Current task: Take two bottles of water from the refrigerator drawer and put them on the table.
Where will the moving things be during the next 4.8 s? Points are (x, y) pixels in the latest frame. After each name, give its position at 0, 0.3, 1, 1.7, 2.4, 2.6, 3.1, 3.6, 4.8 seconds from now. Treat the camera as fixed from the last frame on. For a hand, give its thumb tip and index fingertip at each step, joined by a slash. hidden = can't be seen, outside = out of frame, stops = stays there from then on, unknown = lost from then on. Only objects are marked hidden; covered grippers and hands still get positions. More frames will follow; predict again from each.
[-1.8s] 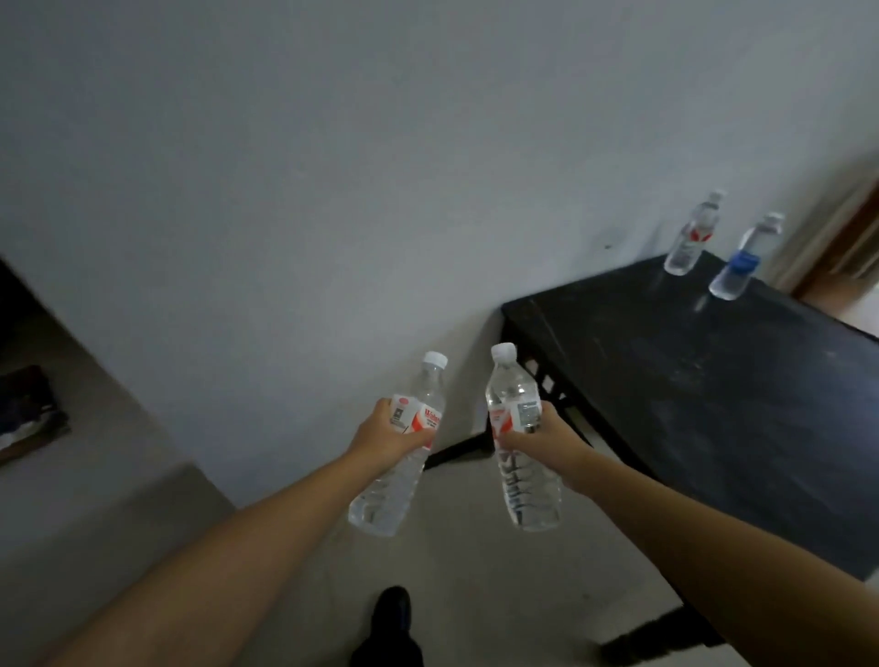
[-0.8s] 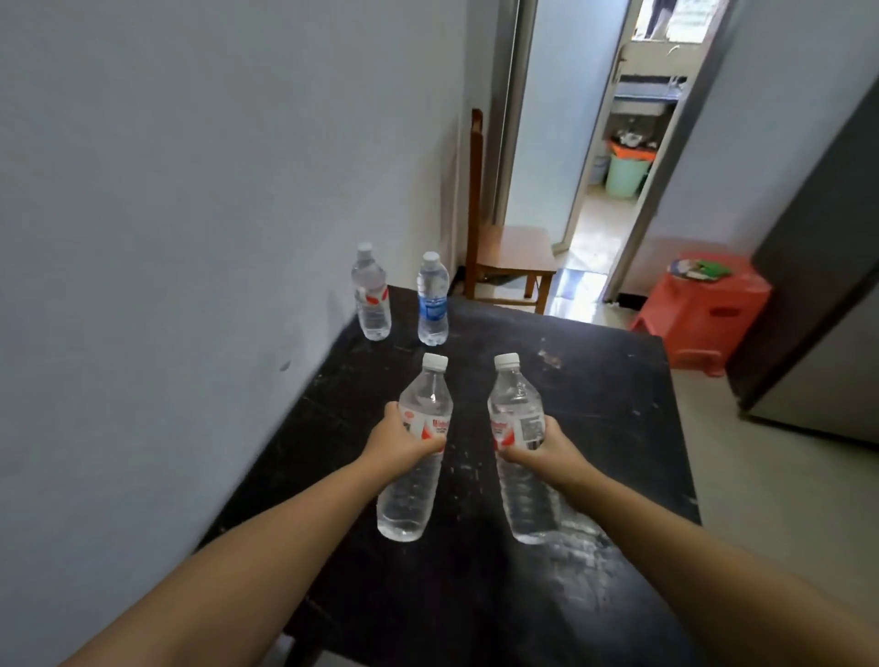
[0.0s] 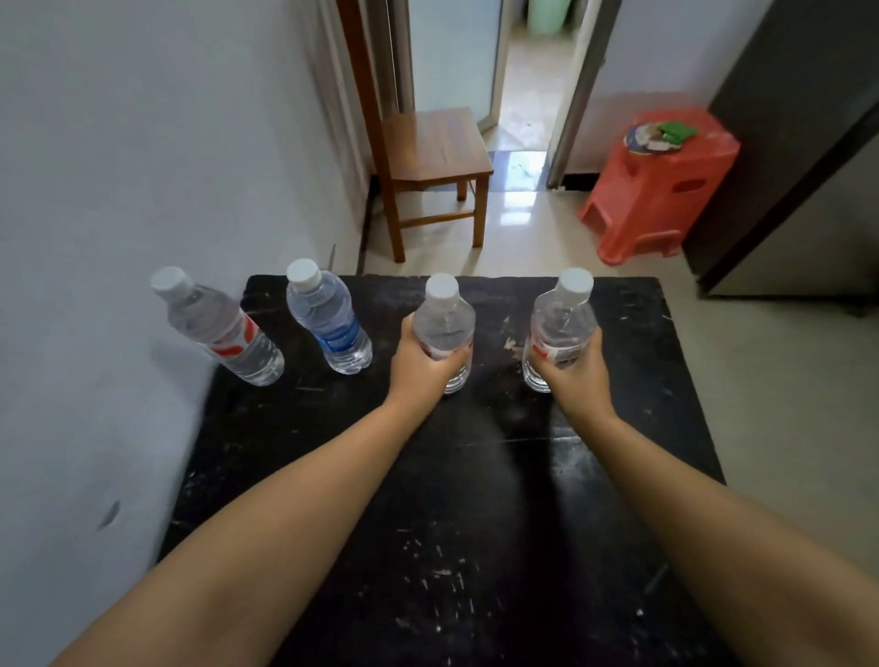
clear water bottle with red-white label: (444, 337) (447, 330) (449, 313) (449, 313) hidden hidden hidden hidden hidden
clear water bottle with red-white label: (558, 333) (565, 333) (571, 346) hidden hidden hidden hidden hidden hidden
left hand: (469, 347)/(431, 311) (468, 350)/(432, 308) (390, 509)/(381, 494) outside unknown
right hand: (526, 352)/(567, 314) (534, 357)/(579, 317) (505, 483)/(507, 466) outside unknown

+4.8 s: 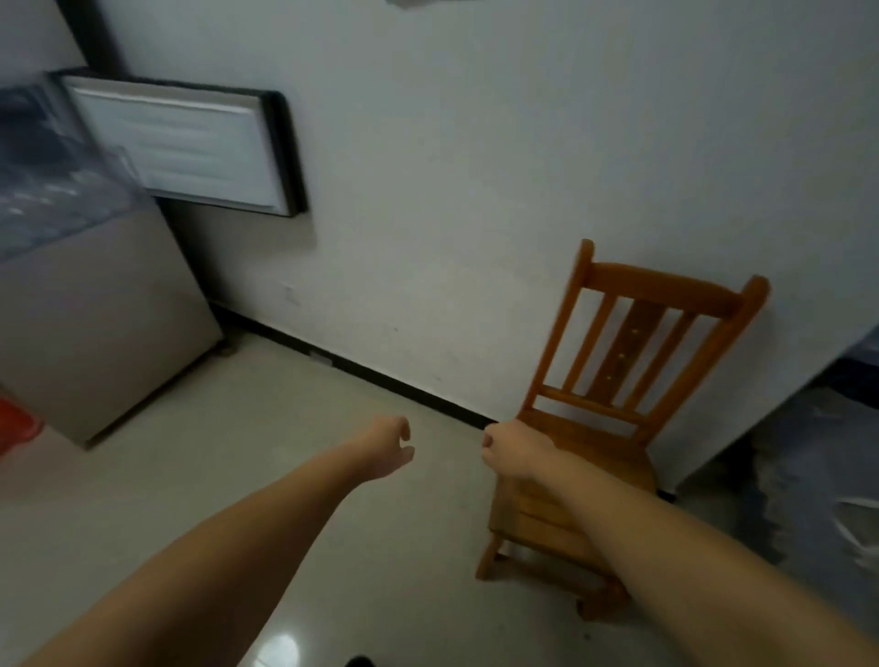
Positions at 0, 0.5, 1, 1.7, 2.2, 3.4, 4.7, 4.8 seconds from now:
clear water bottle with red-white label: hidden hidden hidden outside outside outside (17, 174) (14, 163)
clear water bottle with red-white label: hidden hidden hidden (22, 173) (22, 173) (23, 168) (53, 169) (51, 159)
left hand: (413, 445)/(405, 432) (283, 344)/(279, 345) (220, 254)/(219, 262) (54, 181)/(56, 187) (12, 153)/(15, 159) (14, 185)/(8, 195) (16, 152)/(18, 170) (15, 137)/(23, 165)
right hand: (486, 447)/(489, 456) (351, 334)/(358, 342) (271, 239)/(275, 246) (97, 177)/(107, 188) (31, 130)/(31, 138) (21, 166)/(29, 179) (18, 154)/(39, 173) (15, 143)/(39, 167)

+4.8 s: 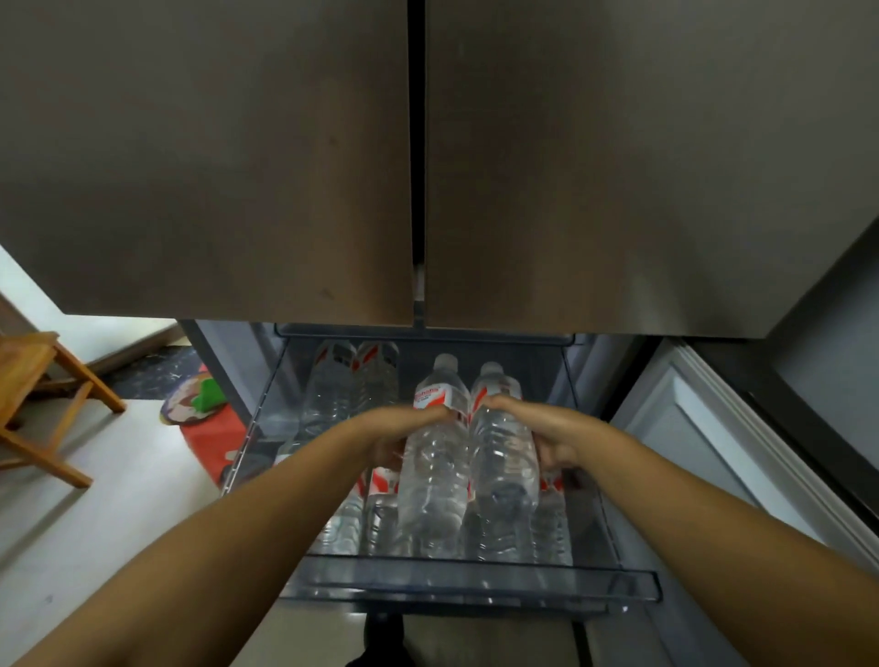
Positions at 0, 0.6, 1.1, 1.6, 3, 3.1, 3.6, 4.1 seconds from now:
clear water bottle with red-white label: (435, 454) (454, 478) outside outside hidden hidden hidden hidden
clear water bottle with red-white label: (501, 448) (545, 494) outside hidden hidden hidden hidden hidden
left hand: (472, 421)/(453, 438) (483, 435)/(497, 460) outside unknown
right hand: (472, 404)/(478, 433) (524, 417)/(502, 446) outside unknown

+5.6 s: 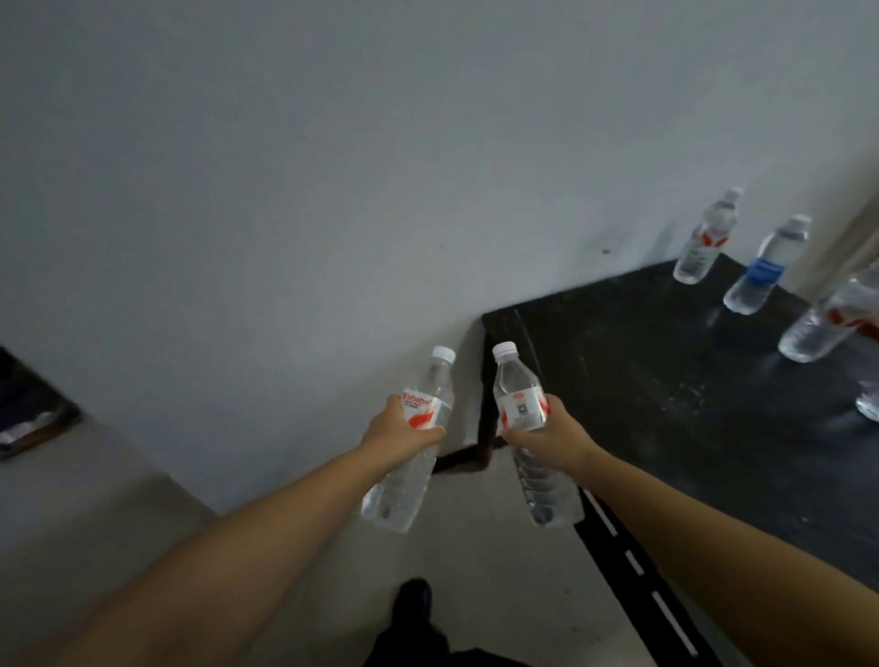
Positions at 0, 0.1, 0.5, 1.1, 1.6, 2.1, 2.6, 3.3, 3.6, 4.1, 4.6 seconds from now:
clear water bottle with red-white label: (411, 441) (420, 400) (505, 325) (638, 280) (658, 265) (657, 269) (659, 272) (659, 272) (659, 272) hidden hidden
clear water bottle with red-white label: (533, 437) (539, 405) (602, 346) (714, 288) (717, 273) (720, 280) (720, 279) (720, 279) hidden hidden hidden
left hand: (445, 430)/(414, 407) (452, 388)/(425, 365) (532, 312)/(517, 294) (661, 274)/(646, 260) (671, 266)/(665, 243) (663, 274)/(650, 254) (604, 259)/(596, 253) (428, 288)/(421, 280) (334, 313)/(317, 308) (153, 550)/(119, 561) outside
right hand: (504, 434)/(532, 399) (511, 399)/(541, 374) (576, 334)/(613, 329) (688, 287)/(733, 288) (689, 278)/(731, 273) (692, 283)/(738, 279) (668, 301)/(664, 304) (483, 294)/(485, 298) (397, 300)/(398, 300) (238, 434)/(239, 431) outside

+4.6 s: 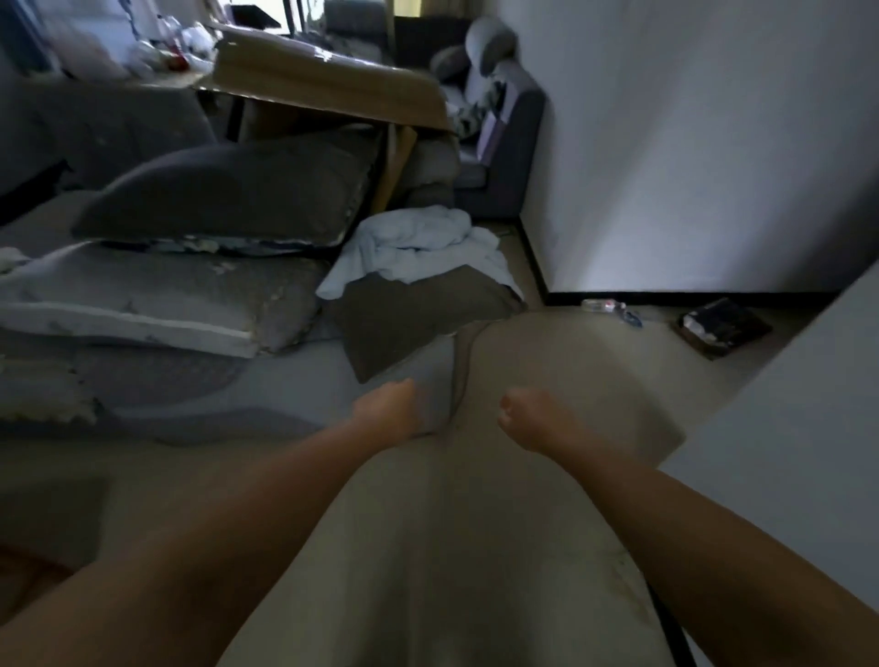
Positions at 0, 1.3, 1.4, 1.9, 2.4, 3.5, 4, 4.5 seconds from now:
left hand: (421, 410)/(408, 392) outside outside unknown
right hand: (502, 409)/(510, 417) outside outside outside unknown

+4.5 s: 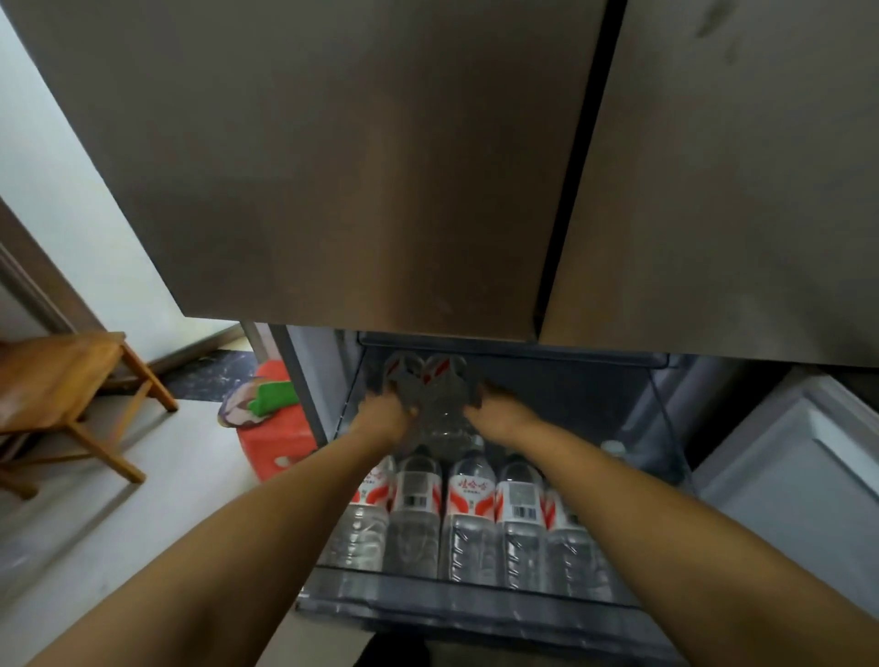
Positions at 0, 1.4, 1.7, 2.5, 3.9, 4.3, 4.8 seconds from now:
clear water bottle with red-white label: (401, 385) (446, 474) (445, 476) (513, 471) hidden hidden hidden
clear water bottle with red-white label: (445, 396) (498, 474) (499, 477) (588, 485) hidden hidden hidden
left hand: (416, 404)/(393, 393) (470, 463)/(444, 463) (486, 457)/(463, 462) (540, 409)/(558, 464) unknown
right hand: (457, 403)/(465, 401) (489, 466)/(502, 466) (472, 443)/(490, 444) (572, 434)/(559, 455) unknown

